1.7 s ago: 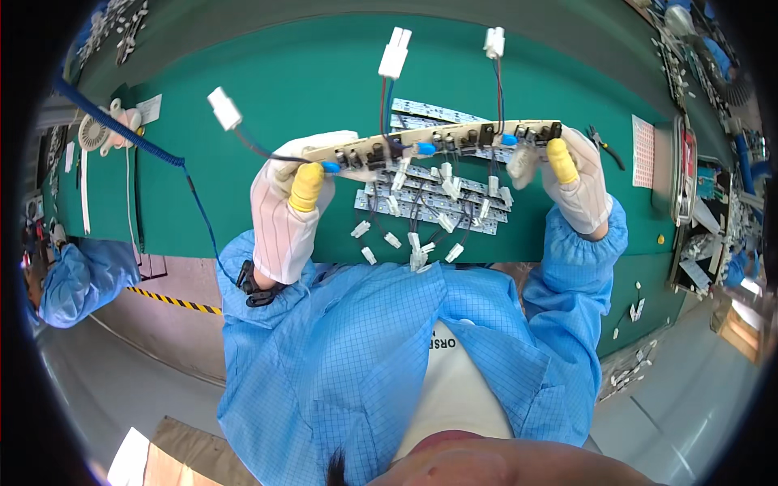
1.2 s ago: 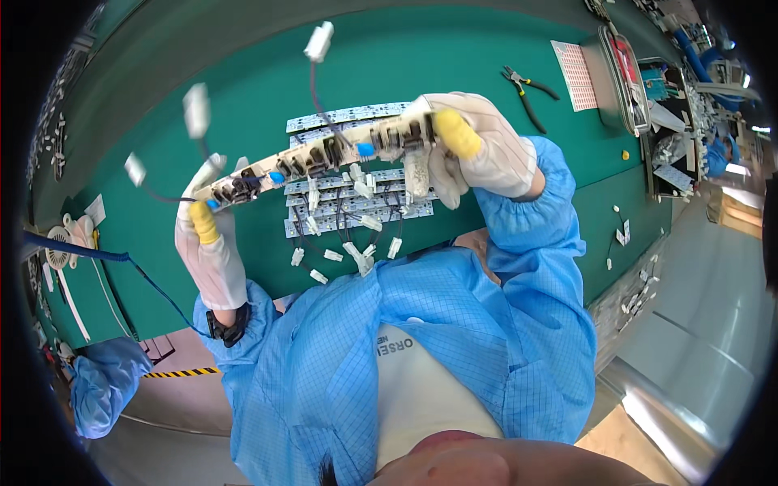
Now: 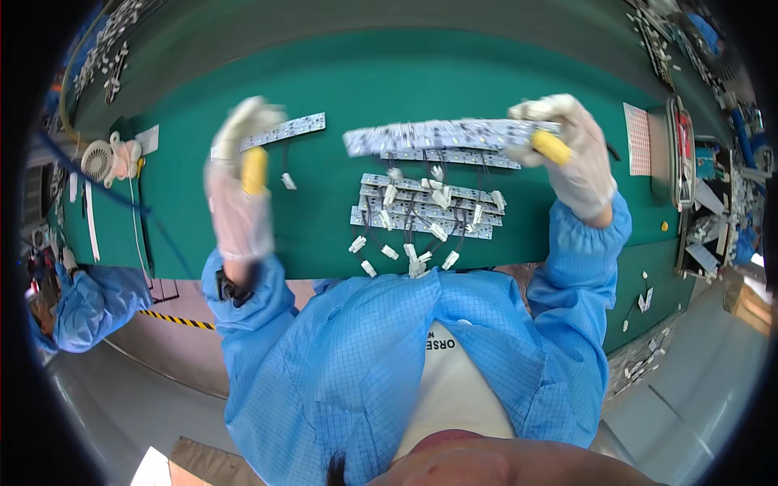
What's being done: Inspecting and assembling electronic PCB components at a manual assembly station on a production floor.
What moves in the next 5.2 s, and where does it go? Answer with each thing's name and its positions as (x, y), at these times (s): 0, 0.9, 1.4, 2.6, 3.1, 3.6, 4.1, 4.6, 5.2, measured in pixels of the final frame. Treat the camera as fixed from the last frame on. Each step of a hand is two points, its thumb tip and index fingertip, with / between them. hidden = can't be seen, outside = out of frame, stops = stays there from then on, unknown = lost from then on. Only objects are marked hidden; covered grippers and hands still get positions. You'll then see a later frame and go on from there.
white LED circuit board with three leads: (452, 134) (434, 155) (393, 161) (411, 159) (401, 141) (402, 146) (392, 148) (393, 138) (410, 140)
left hand: (272, 142)/(256, 102) (326, 210)/(321, 141) (280, 197)/(273, 131) (318, 235)/(299, 152) (279, 165)/(290, 119) (297, 187)/(289, 129) (282, 140)/(281, 111) (275, 149)/(278, 114) (297, 142)/(307, 126)
right hand: (529, 145)/(527, 114) (576, 147)/(539, 117) (523, 160)/(506, 122) (561, 152)/(510, 103) (538, 140)/(512, 115) (536, 134)/(508, 110) (530, 176)/(494, 127) (540, 147)/(503, 108) (536, 143)/(507, 147)

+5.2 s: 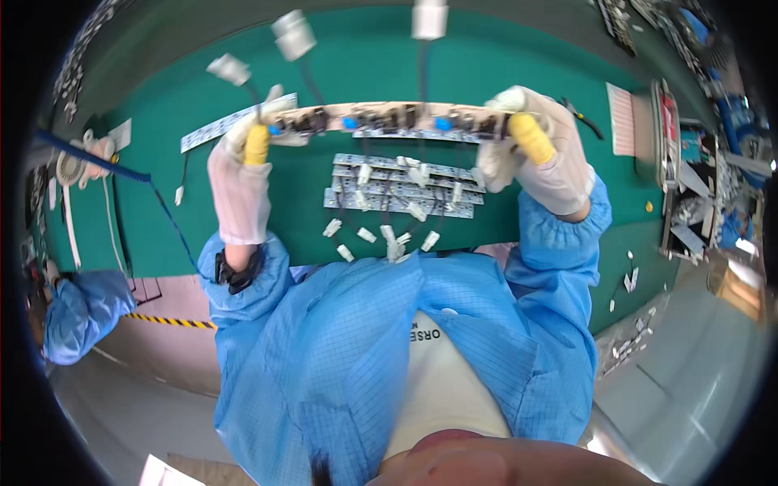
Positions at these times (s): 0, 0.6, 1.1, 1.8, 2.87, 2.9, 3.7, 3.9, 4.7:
white LED circuit board with three leads: (383, 119) (377, 113) (241, 104) (234, 105) stops
white LED circuit board with three leads: (398, 118) (398, 118) (423, 118) (394, 132) (389, 128) (389, 129) (362, 134) (357, 128) (338, 125)
left hand: (265, 125)/(276, 108) (240, 133)/(277, 98) (182, 123)/(185, 115) (327, 191)/(307, 119) (255, 153)/(251, 99) (254, 145)/(251, 99) (300, 202)/(264, 125) (279, 181)/(256, 110) (254, 164)/(239, 107)
right hand: (516, 115)/(484, 121) (491, 116)/(476, 106) (487, 128)/(478, 100) (520, 107)/(511, 84) (530, 140)/(488, 99) (535, 145)/(485, 101) (527, 111)/(492, 75) (513, 104)/(489, 84) (514, 107)/(482, 77)

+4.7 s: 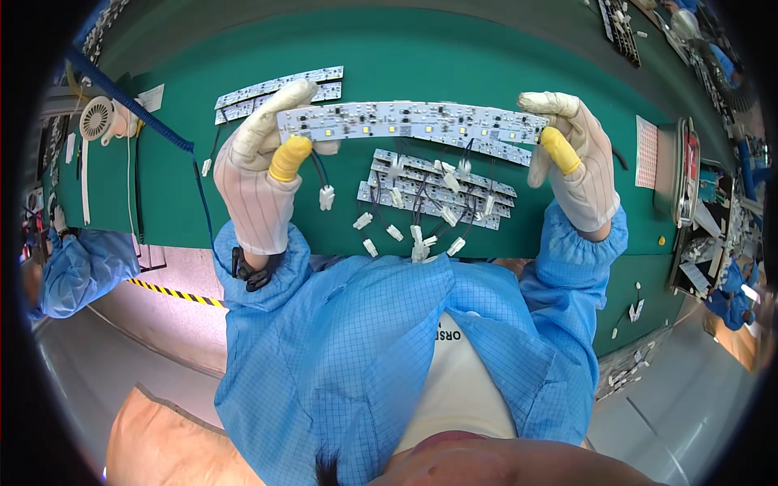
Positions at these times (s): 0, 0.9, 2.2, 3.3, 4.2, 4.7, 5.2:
white LED circuit board with three leads: (413, 119) (415, 119) (418, 114) (282, 72) stops
white LED circuit board with three leads: (480, 146) (480, 146) (480, 146) (487, 186) (457, 134) (442, 131) (434, 134)
left hand: (309, 143)/(296, 84) (305, 104)/(300, 75) (303, 120)/(307, 99) (309, 135)/(343, 90) (356, 183)/(350, 117) (335, 175)/(332, 112) (314, 172)/(304, 107)
right hand: (562, 132)/(530, 97) (559, 158)/(520, 107) (539, 124)/(521, 133) (589, 166)/(574, 134) (601, 146)/(557, 111) (582, 133)/(546, 109) (563, 140)/(542, 108)

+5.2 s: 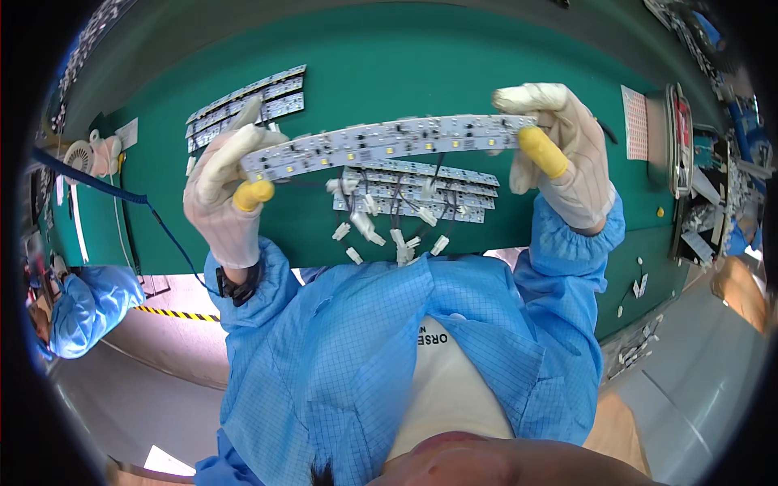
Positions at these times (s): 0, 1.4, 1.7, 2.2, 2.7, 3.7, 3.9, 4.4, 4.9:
white LED circuit board with three leads: (242, 104) (242, 104) (242, 104) (242, 104) (242, 104) (242, 104) (242, 104) (242, 104) (261, 99)
white LED circuit board with three leads: (242, 91) (242, 91) (242, 91) (242, 91) (242, 91) (242, 91) (242, 91) (242, 91) (258, 84)
white LED circuit board with three leads: (389, 139) (374, 149) (373, 133) (379, 137) (395, 128) (398, 122) (390, 102) (246, 80) (256, 72)
left hand: (274, 197)/(259, 130) (299, 221)/(273, 141) (270, 155)/(248, 109) (268, 172)/(254, 107) (257, 128)/(250, 95) (267, 157)/(277, 129) (265, 123)/(298, 90) (194, 93)/(203, 88) (249, 141)/(245, 85)
right hand: (532, 125)/(509, 92) (536, 113)/(498, 84) (516, 131)/(496, 88) (529, 125)/(502, 88) (513, 141)/(480, 99) (529, 87)/(488, 114) (531, 98)/(485, 85) (468, 106)/(455, 84) outside

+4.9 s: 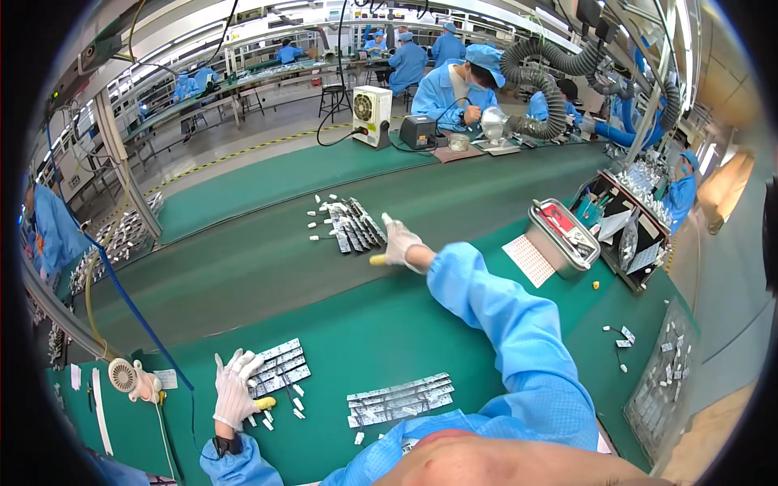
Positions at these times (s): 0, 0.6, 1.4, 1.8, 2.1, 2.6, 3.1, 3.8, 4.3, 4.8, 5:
white LED circuit board with three leads: (277, 382) (215, 277) (213, 292) stops
white LED circuit board with three leads: (275, 371) (209, 277) (205, 292) stops
white LED circuit board with three leads: (271, 361) (203, 278) (199, 292) stops
white LED circuit board with three leads: (269, 352) (197, 278) (193, 292) stops
bunch of wired LED circuit boards: (400, 400) (400, 400) (401, 399) (385, 361) (387, 353) (384, 360) stops
bunch of wired LED circuit boards: (351, 226) (340, 224) (340, 232) (337, 224) (350, 294) (378, 322) (369, 314) stops
white LED circuit board with three leads: (368, 221) hidden hidden hidden hidden (364, 303) (361, 304) (358, 326) (368, 325) (368, 326) (349, 338)
left hand: (271, 401)/(259, 361) (194, 286)/(178, 280) (380, 424)/(393, 395) (370, 389)/(384, 367) (366, 377)/(377, 354) (348, 381)/(333, 349) (330, 353)/(328, 333) (307, 343)/(307, 321) (328, 359)/(307, 326) (323, 353)/(295, 324) (329, 351)/(286, 322)
right hand: (375, 260)/(387, 214) (329, 251)/(347, 223) (348, 244)/(353, 232) (351, 237)/(351, 239) (386, 301)/(371, 298) (417, 305)/(383, 294) (394, 293)/(389, 288) (405, 328)/(400, 268) (422, 289)/(411, 287) (424, 296)/(415, 289) (413, 331)/(406, 317)

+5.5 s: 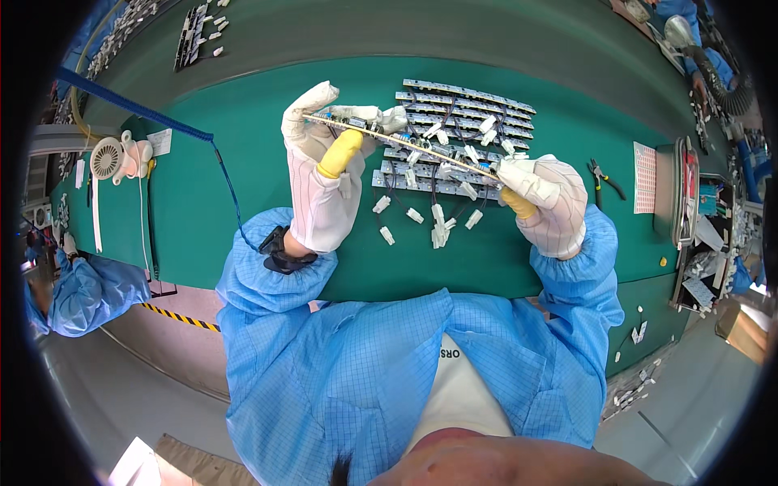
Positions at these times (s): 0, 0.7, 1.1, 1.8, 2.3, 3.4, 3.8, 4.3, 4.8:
white LED circuit board with three leads: (407, 145) (450, 142) (506, 118) (500, 124) (499, 115) (505, 104) (490, 112) (487, 92) (482, 95)
left hand: (349, 137)/(326, 89) (347, 165)/(341, 87) (379, 196)/(374, 82) (379, 192)/(382, 89) (357, 164)/(365, 69) (359, 100)/(348, 42) (361, 176)/(372, 68) (364, 101)/(358, 44) (373, 124)/(358, 44)
right hand: (495, 188)/(501, 170) (569, 155)/(546, 130) (655, 175)/(606, 87) (640, 146)/(599, 100) (642, 159)/(598, 107) (630, 148)/(593, 101) (632, 142)/(584, 89) (619, 126)/(581, 91) (614, 128)/(581, 91)

